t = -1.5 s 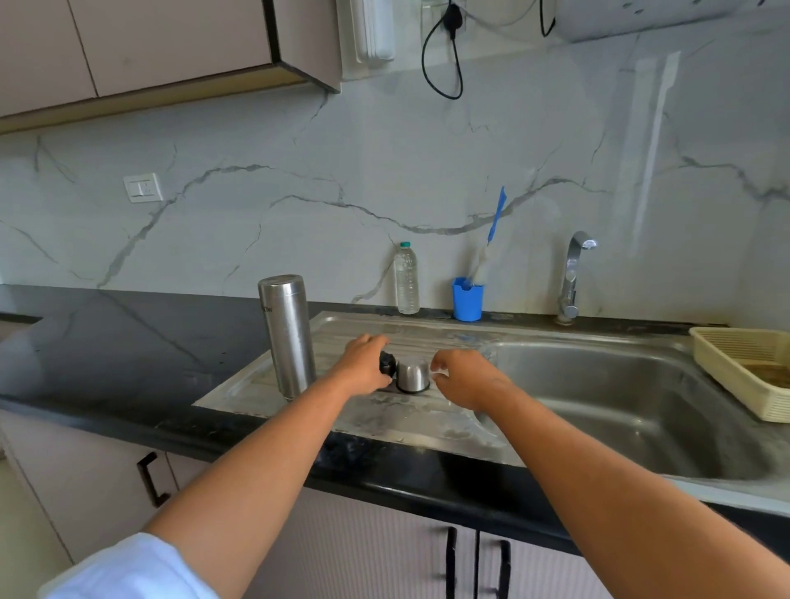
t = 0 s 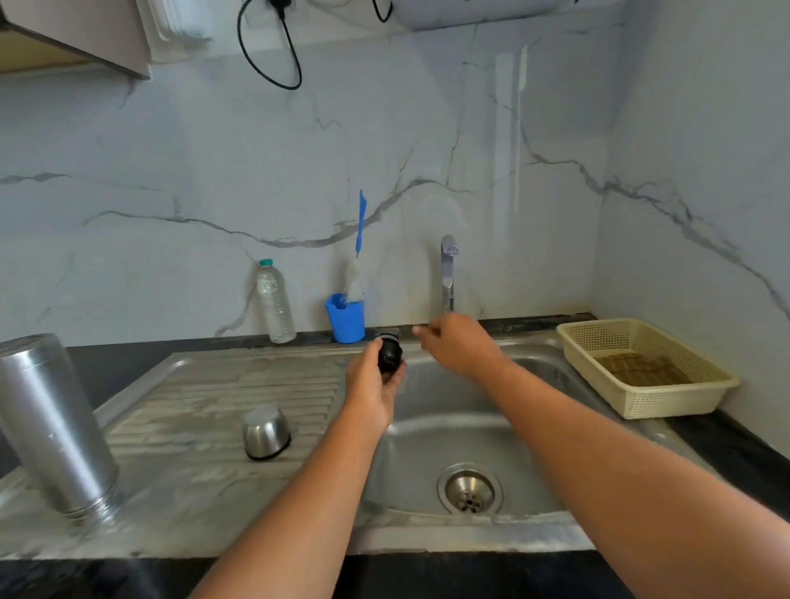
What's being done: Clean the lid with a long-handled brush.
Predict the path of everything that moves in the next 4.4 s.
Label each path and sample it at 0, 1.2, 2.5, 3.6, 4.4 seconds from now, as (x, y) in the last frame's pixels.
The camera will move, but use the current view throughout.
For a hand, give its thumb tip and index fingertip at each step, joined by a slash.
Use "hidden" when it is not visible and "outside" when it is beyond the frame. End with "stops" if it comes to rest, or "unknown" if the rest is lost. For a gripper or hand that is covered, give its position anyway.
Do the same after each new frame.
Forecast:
black thermos stopper lid: (389, 354) (362, 344) (363, 344) (368, 362) (373, 359)
blue and white bottle brush: (357, 259) (346, 248) (341, 239) (449, 345) (445, 360)
left hand: (382, 341)/(386, 346) (347, 337)/(361, 344) (350, 336)/(364, 344) (370, 326)/(371, 342) (374, 328)/(373, 332)
right hand: (417, 328)/(430, 344) (351, 213)/(349, 213) (349, 204)/(345, 202) (514, 351)/(507, 351) (467, 387)/(474, 366)

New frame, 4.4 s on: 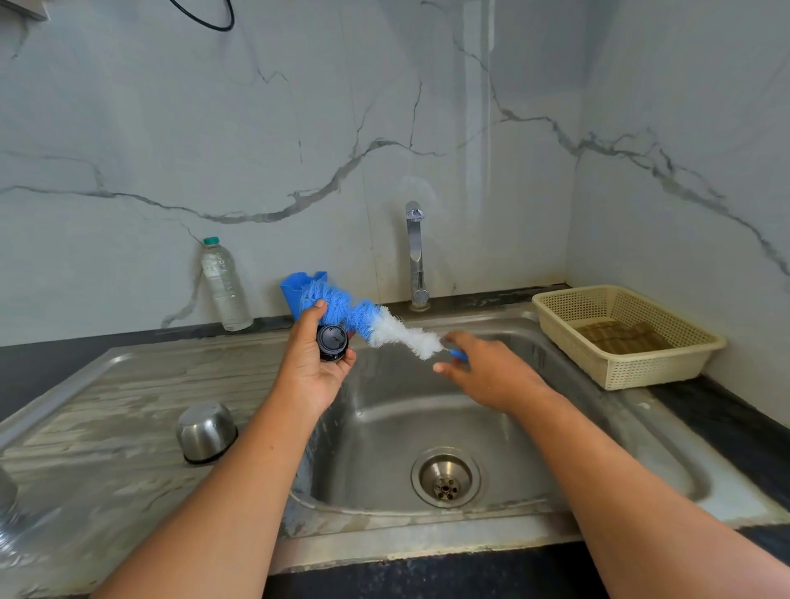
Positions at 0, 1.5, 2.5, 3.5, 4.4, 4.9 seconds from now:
black thermos stopper lid: (331, 341) (328, 316) (343, 320) (321, 323) (309, 309) (312, 313)
left hand: (330, 305)/(330, 311) (334, 322)/(321, 302) (345, 323)/(332, 309) (323, 319)/(324, 320) (314, 312)/(311, 306) (326, 326)/(301, 311)
right hand: (436, 366)/(444, 343) (449, 352)/(445, 368) (447, 350)/(447, 370) (447, 347)/(448, 366) (446, 362)/(438, 376) (444, 360)/(438, 376)

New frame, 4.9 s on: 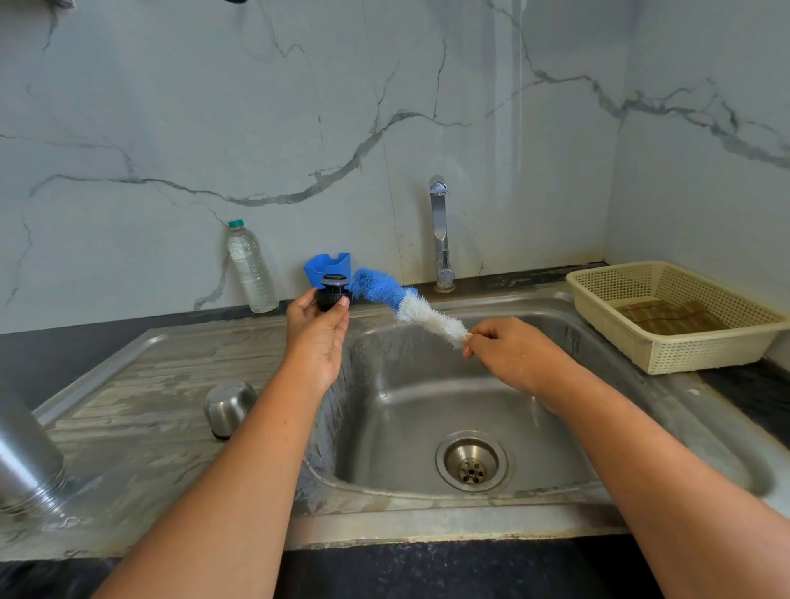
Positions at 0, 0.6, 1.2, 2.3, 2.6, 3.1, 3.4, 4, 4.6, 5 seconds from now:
black thermos stopper lid: (333, 294) (345, 295) (372, 308) (331, 299) (328, 300) (346, 304) (350, 297) (349, 301) (337, 300) (354, 295)
blue and white bottle brush: (442, 325) (441, 333) (437, 340) (433, 322) (428, 322) (433, 323) (434, 320) (433, 321) (430, 313) (429, 308)
left hand: (347, 306)/(323, 291) (358, 309)/(334, 285) (371, 327)/(373, 295) (313, 290)/(331, 295) (309, 288)/(327, 295) (339, 286)/(344, 292) (360, 306)/(345, 284) (361, 307)/(342, 281) (336, 289)/(339, 291) (345, 288)/(353, 293)
right hand: (470, 341)/(463, 357) (462, 345)/(464, 366) (460, 349)/(471, 374) (459, 334)/(450, 353) (452, 337)/(438, 346) (459, 341)/(442, 350) (466, 341)/(450, 356) (469, 340)/(451, 352) (467, 330)/(461, 346) (463, 326)/(456, 341)

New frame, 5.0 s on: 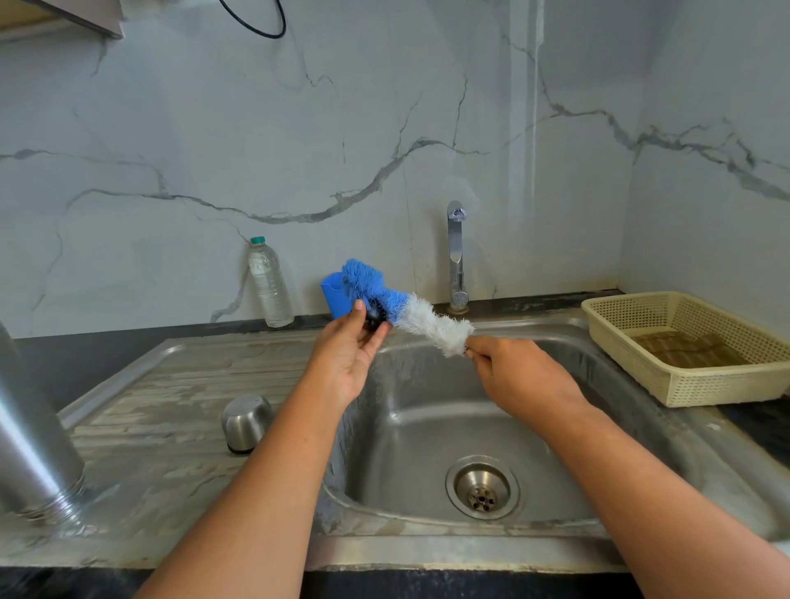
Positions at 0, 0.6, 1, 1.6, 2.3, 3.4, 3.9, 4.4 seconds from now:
black thermos stopper lid: (372, 315) (340, 307) (355, 306) (381, 314) (358, 326) (349, 324) (362, 314) (351, 311)
blue and white bottle brush: (446, 331) (448, 349) (449, 353) (461, 357) (445, 359) (445, 349) (447, 339) (448, 343)
left hand: (364, 307)/(371, 313) (346, 315)/(331, 307) (363, 319)/(345, 300) (375, 316)/(381, 307) (344, 314)/(362, 324) (335, 304)/(347, 309) (353, 304)/(358, 309) (353, 309)/(342, 301)
right hand: (480, 350)/(472, 364) (477, 361)/(467, 385) (474, 368)/(462, 392) (482, 378)/(468, 397) (468, 373)/(459, 394) (472, 370)/(460, 383) (469, 360)/(453, 356) (473, 366)/(470, 389)

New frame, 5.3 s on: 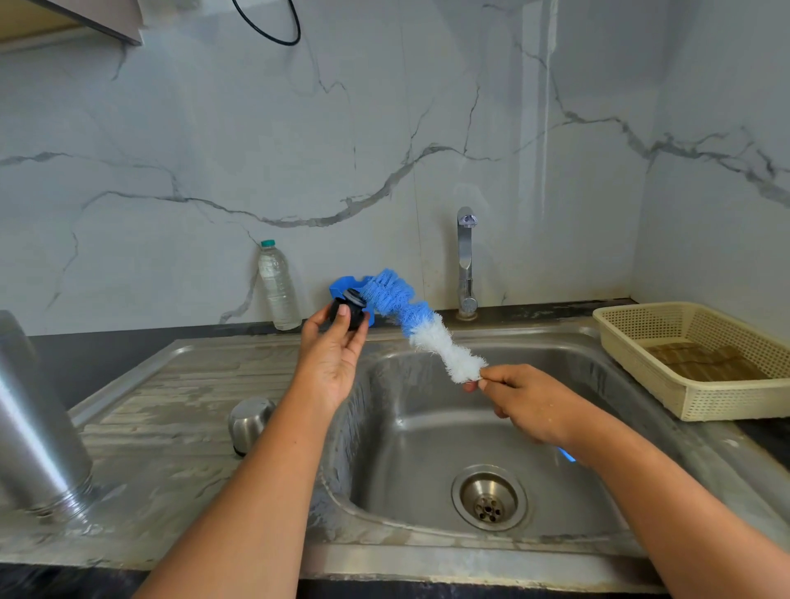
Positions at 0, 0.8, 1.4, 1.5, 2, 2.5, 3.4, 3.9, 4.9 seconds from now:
black thermos stopper lid: (348, 310) (380, 317) (387, 328) (369, 323) (379, 325) (353, 326) (365, 318) (352, 314) (360, 309)
blue and white bottle brush: (458, 359) (461, 361) (462, 356) (463, 356) (460, 351) (462, 355) (465, 346) (461, 344) (456, 345)
left hand: (348, 309)/(341, 305) (368, 314)/(374, 310) (381, 320)/(381, 318) (369, 314)/(365, 315) (369, 310)/(371, 318) (339, 312)/(354, 318) (360, 311)/(360, 315) (363, 321)/(360, 316) (354, 302)/(363, 304)
right hand: (483, 375)/(466, 391) (487, 376)/(470, 394) (487, 375)/(468, 385) (487, 375)/(468, 383) (483, 373)/(471, 383) (491, 373)/(475, 361) (489, 361)/(479, 380) (486, 361)/(476, 375) (478, 364)/(465, 388)

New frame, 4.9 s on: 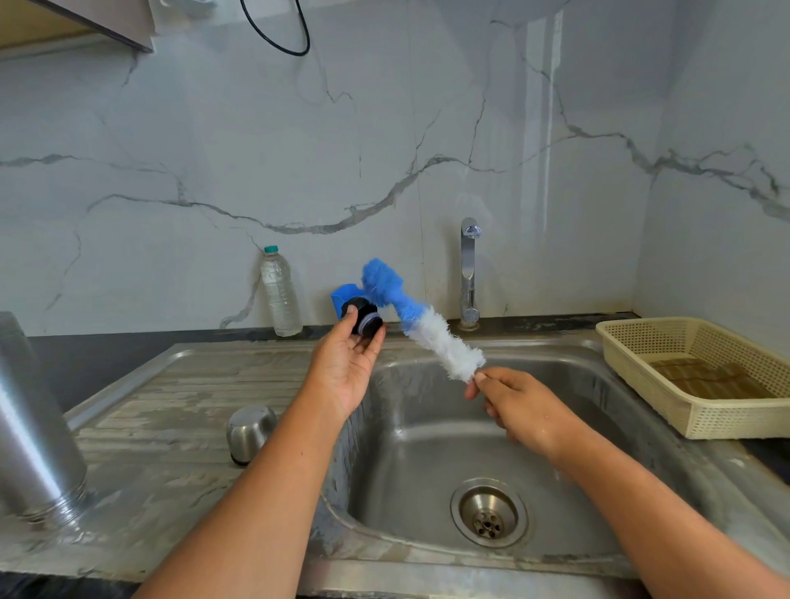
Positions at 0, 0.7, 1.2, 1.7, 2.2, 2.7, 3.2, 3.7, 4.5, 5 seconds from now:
black thermos stopper lid: (362, 317) (369, 320) (355, 316) (379, 319) (354, 322) (359, 321) (369, 311) (355, 318) (384, 320) (367, 315)
blue and white bottle brush: (458, 356) (452, 362) (455, 365) (456, 358) (447, 368) (451, 372) (455, 364) (453, 370) (455, 363) (458, 369)
left hand: (356, 310)/(365, 312) (362, 310)/(371, 311) (348, 308)/(356, 307) (369, 311)/(382, 313) (341, 304)/(360, 308) (343, 302)/(363, 308) (353, 298)/(375, 303) (337, 301)/(360, 306) (372, 308)/(384, 312) (353, 301)/(369, 306)
right hand: (480, 375)/(467, 399) (470, 377)/(463, 406) (475, 379)/(470, 410) (475, 375)/(467, 405) (463, 384)/(461, 413) (466, 388)/(465, 418) (468, 382)/(467, 410) (468, 389)/(467, 417) (469, 382)/(467, 409) (471, 388)/(471, 414)

